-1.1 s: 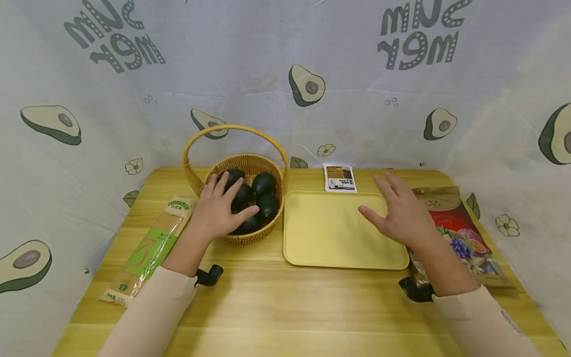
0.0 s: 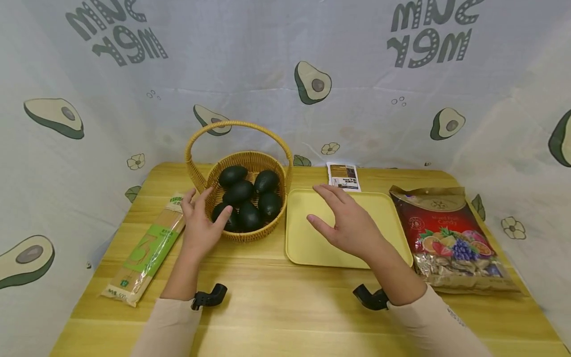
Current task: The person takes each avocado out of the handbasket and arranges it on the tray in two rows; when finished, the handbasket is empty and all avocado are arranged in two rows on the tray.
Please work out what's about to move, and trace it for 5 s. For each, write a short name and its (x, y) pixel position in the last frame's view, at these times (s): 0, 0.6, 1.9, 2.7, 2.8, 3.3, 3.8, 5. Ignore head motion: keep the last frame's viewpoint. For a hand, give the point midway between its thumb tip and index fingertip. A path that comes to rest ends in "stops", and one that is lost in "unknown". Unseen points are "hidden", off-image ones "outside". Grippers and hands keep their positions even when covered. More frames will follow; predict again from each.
dark green avocado: (249, 217) (249, 217) (245, 214) (248, 208) (251, 205) (270, 193) (312, 173) (299, 195)
left hand: (229, 198) (221, 196) stops
right hand: (322, 203) (269, 214) (248, 215) (251, 206) (254, 204) (279, 189) (322, 173) (308, 195)

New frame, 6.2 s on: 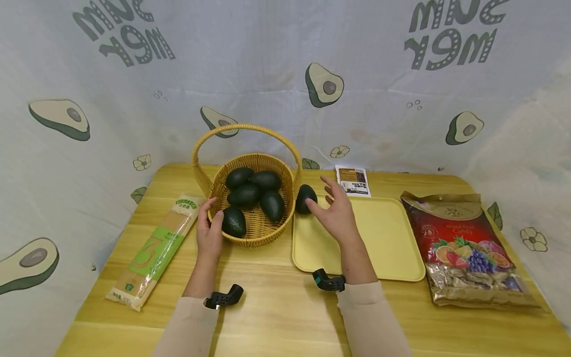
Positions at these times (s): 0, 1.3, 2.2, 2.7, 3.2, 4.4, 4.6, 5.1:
dark green avocado: (234, 222) (235, 222) (235, 220) (241, 209) (266, 204) (346, 196) (354, 198) (353, 201)
right hand: (324, 189) (242, 213) (238, 217) (246, 210) (271, 203) (358, 191) (365, 194) (362, 198)

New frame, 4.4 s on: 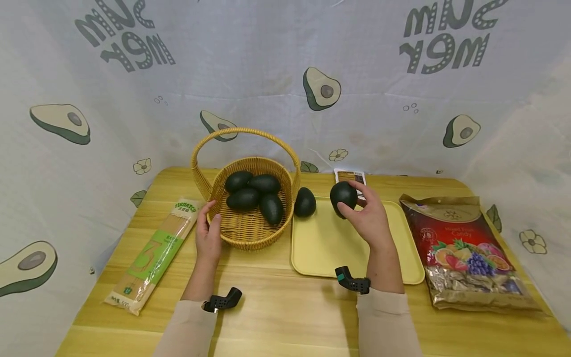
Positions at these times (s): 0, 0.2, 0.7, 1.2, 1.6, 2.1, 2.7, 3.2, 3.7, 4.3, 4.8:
right hand: (356, 194) (363, 197) (361, 201) (360, 202) (360, 202) (359, 202) (360, 201) (362, 194) (342, 189) (309, 200) (280, 213)

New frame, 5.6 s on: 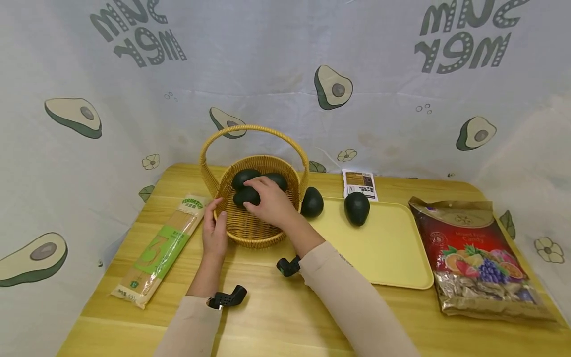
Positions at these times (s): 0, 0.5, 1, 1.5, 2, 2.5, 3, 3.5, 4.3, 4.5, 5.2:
dark green avocado: (247, 198) (245, 203) (243, 205) (241, 196) (243, 191) (244, 196) (288, 195) (342, 188) (382, 196) (392, 200) (401, 210)
right hand: (254, 196) (252, 203) (252, 205) (248, 197) (250, 191) (254, 198) (298, 198) (353, 188) (396, 193) (407, 196) (414, 209)

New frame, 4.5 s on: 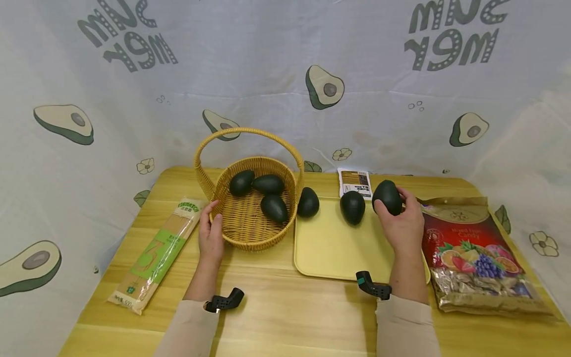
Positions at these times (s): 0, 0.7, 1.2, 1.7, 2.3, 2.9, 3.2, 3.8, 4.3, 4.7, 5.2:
dark green avocado: (387, 198) (397, 208) (395, 207) (401, 207) (399, 207) (399, 207) (398, 206) (394, 205) (399, 206) stops
right hand: (401, 194) (409, 206) (410, 206) (415, 206) (413, 205) (413, 204) (413, 204) (406, 203) (414, 205) (415, 201) (387, 185)

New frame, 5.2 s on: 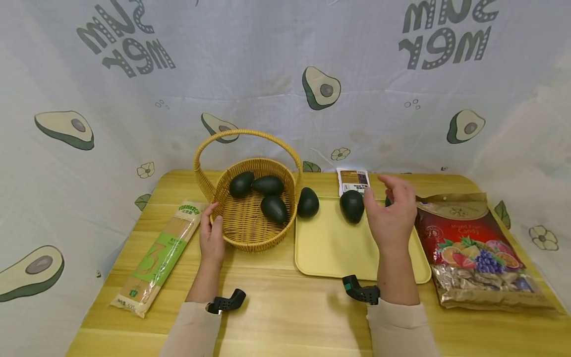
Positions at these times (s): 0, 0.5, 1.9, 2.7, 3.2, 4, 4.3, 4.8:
dark green avocado: (274, 209) (274, 209) (255, 209) (251, 203) (266, 209) (301, 227) (306, 233) (306, 244)
right hand: (384, 184) (299, 203) (257, 209) (255, 201) (271, 207) (305, 223) (311, 229) (312, 241)

